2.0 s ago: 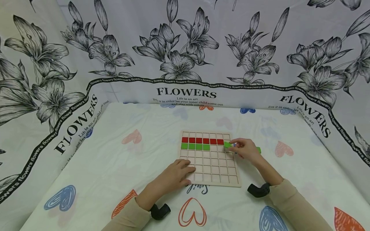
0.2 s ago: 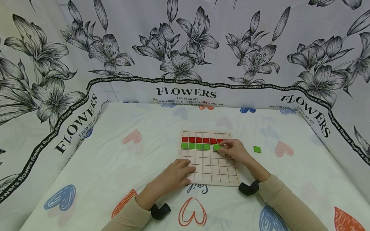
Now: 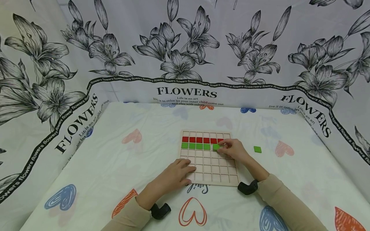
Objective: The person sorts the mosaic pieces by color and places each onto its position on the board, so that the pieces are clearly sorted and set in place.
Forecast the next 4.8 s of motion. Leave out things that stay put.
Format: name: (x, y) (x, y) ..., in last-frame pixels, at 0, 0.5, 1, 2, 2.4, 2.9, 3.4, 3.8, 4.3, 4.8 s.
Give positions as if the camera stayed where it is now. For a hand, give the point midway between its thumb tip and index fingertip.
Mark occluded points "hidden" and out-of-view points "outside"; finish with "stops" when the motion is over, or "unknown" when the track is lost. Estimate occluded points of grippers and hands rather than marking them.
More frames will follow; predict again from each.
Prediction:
right hand: (215, 149) (213, 148) (213, 148) (213, 148) (217, 148) (226, 148) (234, 148) (239, 147) (244, 148) (250, 148)

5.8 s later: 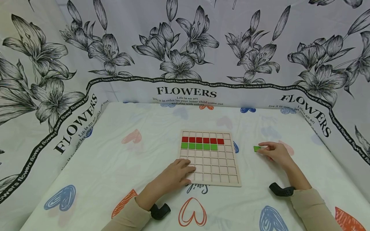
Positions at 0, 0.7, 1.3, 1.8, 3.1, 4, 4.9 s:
green square mosaic tile: (257, 149) (257, 149) (257, 148) (255, 149) (249, 149) (243, 148) (236, 148)
right hand: (256, 148) (256, 150) (256, 150) (254, 151) (248, 151) (241, 149) (234, 150)

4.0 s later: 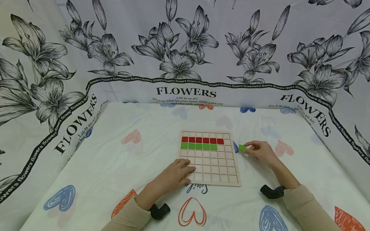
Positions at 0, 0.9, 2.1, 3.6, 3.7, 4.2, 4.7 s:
green square mosaic tile: (242, 148) (236, 148) (228, 148) (223, 148) (223, 148) (222, 147) hidden
right hand: (241, 149) (234, 149) (226, 150) (222, 149) stops

